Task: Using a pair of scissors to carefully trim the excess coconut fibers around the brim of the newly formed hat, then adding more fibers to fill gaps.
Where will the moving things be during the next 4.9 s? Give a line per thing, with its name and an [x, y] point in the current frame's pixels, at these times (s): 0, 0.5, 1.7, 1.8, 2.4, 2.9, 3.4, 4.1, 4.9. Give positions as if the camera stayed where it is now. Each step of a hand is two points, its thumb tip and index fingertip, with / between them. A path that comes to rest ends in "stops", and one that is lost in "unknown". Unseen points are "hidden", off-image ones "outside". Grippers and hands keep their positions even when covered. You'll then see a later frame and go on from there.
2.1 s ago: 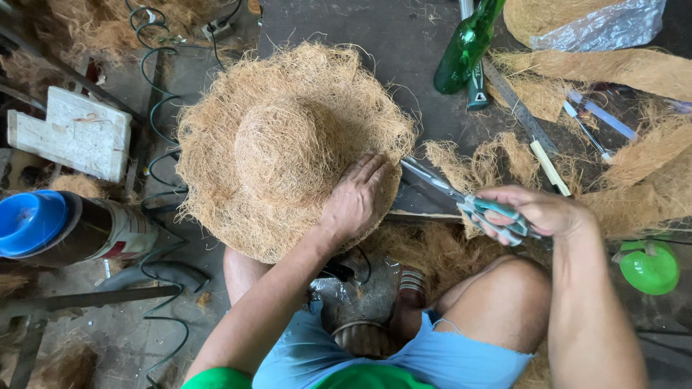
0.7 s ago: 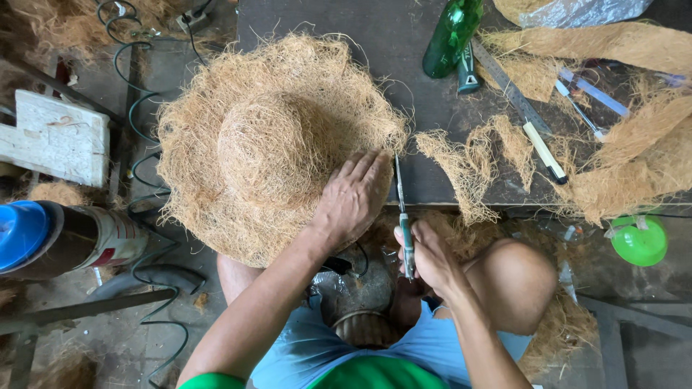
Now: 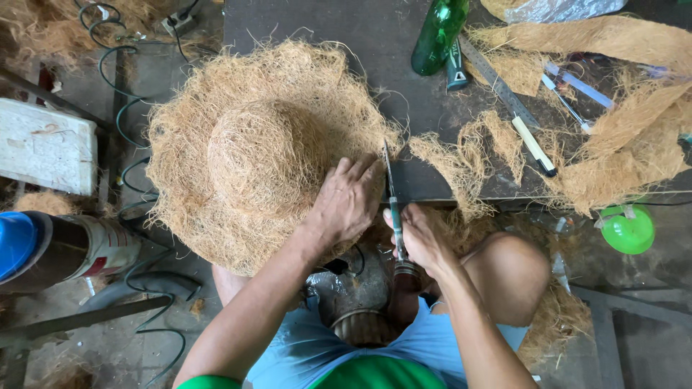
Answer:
green-handled scissors: [394, 203] [392, 200] [398, 197] [400, 197] [400, 194] [402, 203] [399, 196] stops
left hand: [373, 190]/[382, 171] [371, 176]/[379, 147] [370, 190]/[383, 166] [370, 189]/[383, 166] [365, 201]/[386, 176] [366, 168]/[380, 131] [383, 179]/[382, 148] [381, 183]/[384, 150] [382, 196]/[386, 162]
right hand: [389, 214]/[391, 220] [384, 213]/[390, 222] [394, 213]/[399, 219] [397, 213]/[401, 219] [395, 208]/[401, 214] [398, 219]/[403, 225] [394, 212]/[400, 220] [399, 210]/[401, 215] [401, 210]/[405, 214]

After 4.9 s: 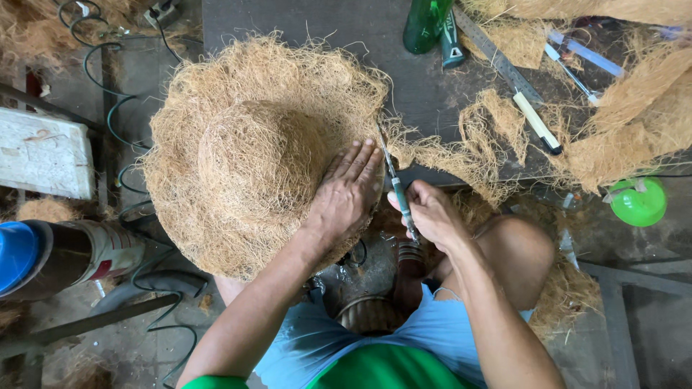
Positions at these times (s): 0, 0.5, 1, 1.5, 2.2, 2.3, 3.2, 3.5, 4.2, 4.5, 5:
coconut fiber hat: [263, 157] [263, 161] [258, 160] [259, 161] [256, 171] [255, 170] [264, 160] [261, 160] [265, 153] [272, 149] [272, 147]
green-handled scissors: [396, 182] [463, 141] [484, 150] [406, 187] [387, 200] [386, 199] [392, 192] [388, 191] [396, 187] [404, 197] [401, 181]
long ragged strip of coconut fiber: [461, 160] [491, 107] [493, 97] [487, 105] stops
left hand: [376, 188]/[378, 152] [380, 197]/[377, 158] [349, 158]/[364, 132] [367, 164]/[364, 129] [362, 190]/[368, 155] [362, 190]/[368, 154] [369, 204]/[375, 168] [369, 201]/[375, 166] [363, 209]/[378, 178] [361, 212]/[380, 181] [359, 216]/[379, 189]
right hand: [397, 201]/[401, 205] [456, 142]/[459, 156] [483, 163]/[510, 169] [408, 205]/[411, 210] [379, 213]/[388, 222] [377, 214]/[386, 222] [384, 202]/[393, 212] [381, 208]/[389, 213] [390, 204]/[395, 210] [399, 212]/[403, 223] [401, 199]/[406, 203]

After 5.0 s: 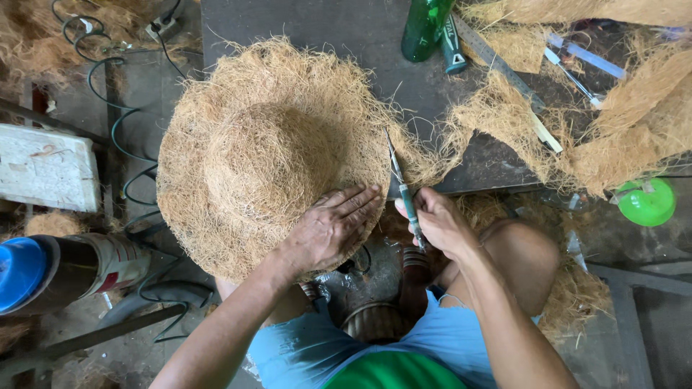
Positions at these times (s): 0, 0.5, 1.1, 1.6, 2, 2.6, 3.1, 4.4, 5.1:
coconut fiber hat: [274, 161] [268, 168] [260, 161] [263, 158] [261, 158] [259, 161] [257, 165] [258, 174] [263, 180]
green-handled scissors: [403, 190] [419, 198] [422, 215] [396, 185] [395, 176] [448, 177] [431, 200] [390, 206] [393, 202]
long ragged strip of coconut fiber: [492, 115] [492, 115] [492, 115] [492, 115] [492, 115] [489, 117] [515, 95] stops
left hand: [362, 228]/[382, 200] [387, 176]/[373, 142] [370, 187]/[368, 163] [369, 172]/[370, 138] [374, 170]/[372, 138] [362, 200]/[371, 166] [363, 175]/[366, 136] [366, 194]/[362, 153] [368, 214]/[370, 173]
right hand: [403, 209]/[409, 212] [416, 215]/[422, 222] [423, 233]/[423, 238] [391, 194]/[397, 208] [389, 186]/[394, 201] [445, 178]/[442, 197] [430, 215]/[429, 224] [384, 222]/[394, 226] [387, 218]/[396, 222]

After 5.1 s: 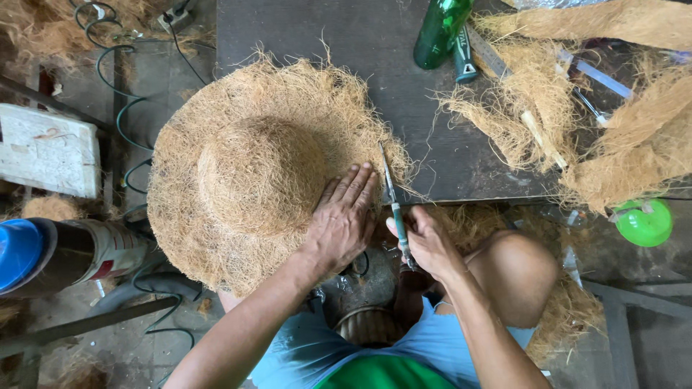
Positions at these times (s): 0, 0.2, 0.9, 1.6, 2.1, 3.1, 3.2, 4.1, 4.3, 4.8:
green-handled scissors: [396, 206] [402, 214] [404, 210] [411, 216] [430, 199] [456, 230] [456, 233] [433, 223] [434, 221] [441, 218]
small tuft of coconut fiber: [399, 165] [399, 165] [399, 165] [399, 165] [436, 153] [463, 169] stops
left hand: [370, 217]/[374, 176] [367, 185]/[367, 147] [381, 202]/[384, 167] [377, 200]/[387, 167] [374, 180]/[378, 146] [377, 189]/[375, 151] [374, 188]/[376, 152] [416, 171]/[419, 166] [411, 167]/[430, 161] [431, 176]/[430, 173]
right hand: [389, 222]/[397, 226] [396, 230]/[402, 234] [397, 223]/[404, 231] [405, 231]/[410, 236] [426, 205]/[425, 218] [463, 247]/[453, 253] [467, 249]/[460, 260] [434, 241]/[429, 243] [434, 242]/[433, 247] [446, 240]/[434, 240]

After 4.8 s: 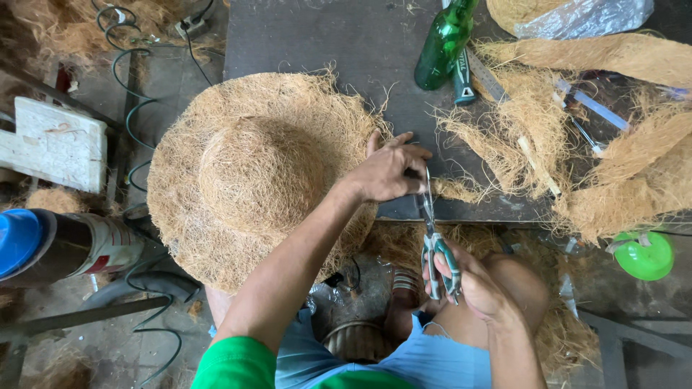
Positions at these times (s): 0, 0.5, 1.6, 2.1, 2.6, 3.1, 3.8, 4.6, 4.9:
green-handled scissors: [432, 236] [413, 257] [385, 219] [391, 226] [387, 218] [391, 225] [388, 226] [393, 220] [393, 217]
small tuft of coconut fiber: [454, 190] [445, 163] [430, 162] stops
left hand: [425, 193]/[424, 190] [392, 150]/[427, 127] [376, 201]/[371, 164] [376, 204]/[370, 165] [371, 223]/[370, 183] [356, 198]/[364, 163] [363, 211]/[368, 176] [368, 219]/[376, 185] [364, 225]/[376, 190]
right hand: [435, 258]/[424, 257] [413, 279]/[415, 281] [369, 226]/[379, 239] [381, 237]/[388, 249] [379, 236]/[384, 233] [382, 237]/[390, 249] [376, 242]/[385, 246] [385, 232]/[391, 243] [383, 230]/[394, 236]

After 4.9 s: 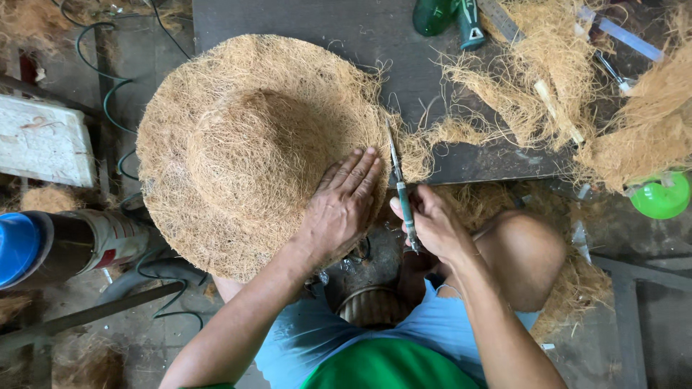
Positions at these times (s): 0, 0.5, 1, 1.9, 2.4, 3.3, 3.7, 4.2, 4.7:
coconut fiber hat: [262, 156] [270, 149] [265, 144] [266, 147] [264, 146] [269, 148] [270, 141] stops
green-handled scissors: [401, 187] [407, 185] [486, 132] [401, 191] [406, 199] [404, 193] [403, 180] [405, 179] [414, 172]
left hand: [370, 199]/[380, 160] [367, 211]/[387, 177] [361, 209]/[377, 181] [372, 164]/[379, 126] [375, 172]/[382, 134] [378, 162]/[388, 133] [370, 177]/[391, 143] [369, 181]/[391, 149] [370, 184]/[391, 153]
right hand: [392, 202]/[403, 207] [396, 198]/[404, 212] [501, 127]/[464, 154] [394, 208]/[399, 216] [397, 216]/[401, 221] [398, 213]/[402, 215] [395, 198]/[399, 204] [397, 196]/[399, 205] [406, 191]/[409, 197]

